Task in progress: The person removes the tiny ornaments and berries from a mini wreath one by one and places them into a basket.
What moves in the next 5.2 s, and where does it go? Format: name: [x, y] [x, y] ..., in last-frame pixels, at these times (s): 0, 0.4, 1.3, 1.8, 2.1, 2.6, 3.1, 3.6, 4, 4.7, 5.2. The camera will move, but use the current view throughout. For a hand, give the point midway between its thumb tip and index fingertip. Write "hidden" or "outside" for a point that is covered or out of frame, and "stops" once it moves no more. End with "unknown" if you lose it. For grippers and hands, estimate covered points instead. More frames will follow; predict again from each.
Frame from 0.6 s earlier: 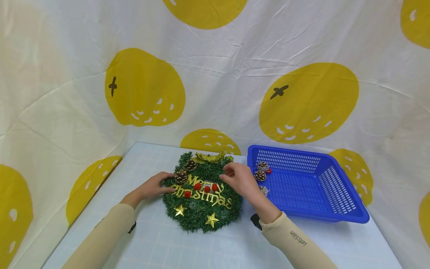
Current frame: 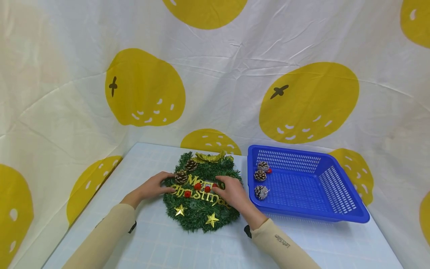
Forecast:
small red berry: [215, 186] [215, 187] [215, 184] [215, 176] [215, 172] [221, 159] [236, 145] [255, 144] [268, 147] [268, 156] [266, 160]
right hand: [212, 184] [212, 187] [212, 186] [212, 178] [212, 174] [218, 161] [234, 147] [254, 145] [267, 150] [268, 158] [267, 160]

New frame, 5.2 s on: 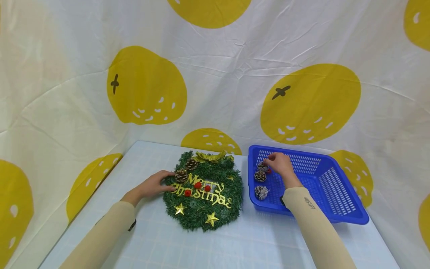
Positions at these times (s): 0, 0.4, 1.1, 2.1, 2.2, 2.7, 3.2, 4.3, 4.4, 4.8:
small red berry: [267, 160] hidden hidden [275, 170] stops
right hand: [267, 160] [268, 158] [249, 150] [223, 162] [222, 164] [216, 173] [211, 185] [205, 189] stops

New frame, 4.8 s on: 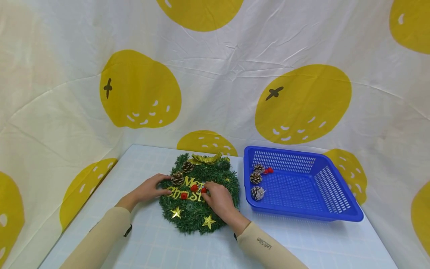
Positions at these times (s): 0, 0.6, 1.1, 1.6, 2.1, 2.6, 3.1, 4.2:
small red berry: [204, 191] [206, 185] [209, 176] [216, 157] [234, 135] [255, 139] [265, 151] hidden
right hand: [200, 192] [202, 187] [206, 178] [212, 158] [231, 136] [253, 141] [264, 154] [258, 153]

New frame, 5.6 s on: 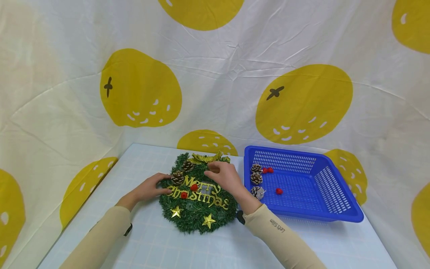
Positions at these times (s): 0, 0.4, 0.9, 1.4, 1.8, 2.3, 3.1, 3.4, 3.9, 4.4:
small red berry: [194, 188] [194, 188] [194, 188] [193, 187] [193, 187] [196, 183] [209, 160] [213, 154] [221, 148] [232, 141]
right hand: [204, 171] [199, 180] [194, 186] [192, 187] [191, 190] [194, 184] [207, 161] [211, 155] [219, 149] [230, 143]

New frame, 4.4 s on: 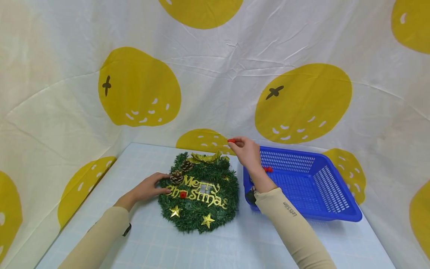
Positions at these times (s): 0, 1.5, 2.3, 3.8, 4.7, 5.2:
small red berry: [231, 140] hidden hidden [261, 166] stops
right hand: [229, 142] [261, 161] [261, 156] [205, 172] [188, 188] [184, 192]

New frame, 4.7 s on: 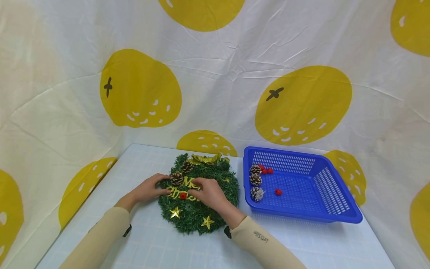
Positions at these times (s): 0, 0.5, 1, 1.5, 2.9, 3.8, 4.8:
small red berry: [183, 196] [183, 196] [183, 196] [181, 196] [200, 165] [238, 136] [259, 146]
right hand: [188, 189] [184, 193] [181, 195] [179, 201] [199, 167] [236, 137] [257, 147]

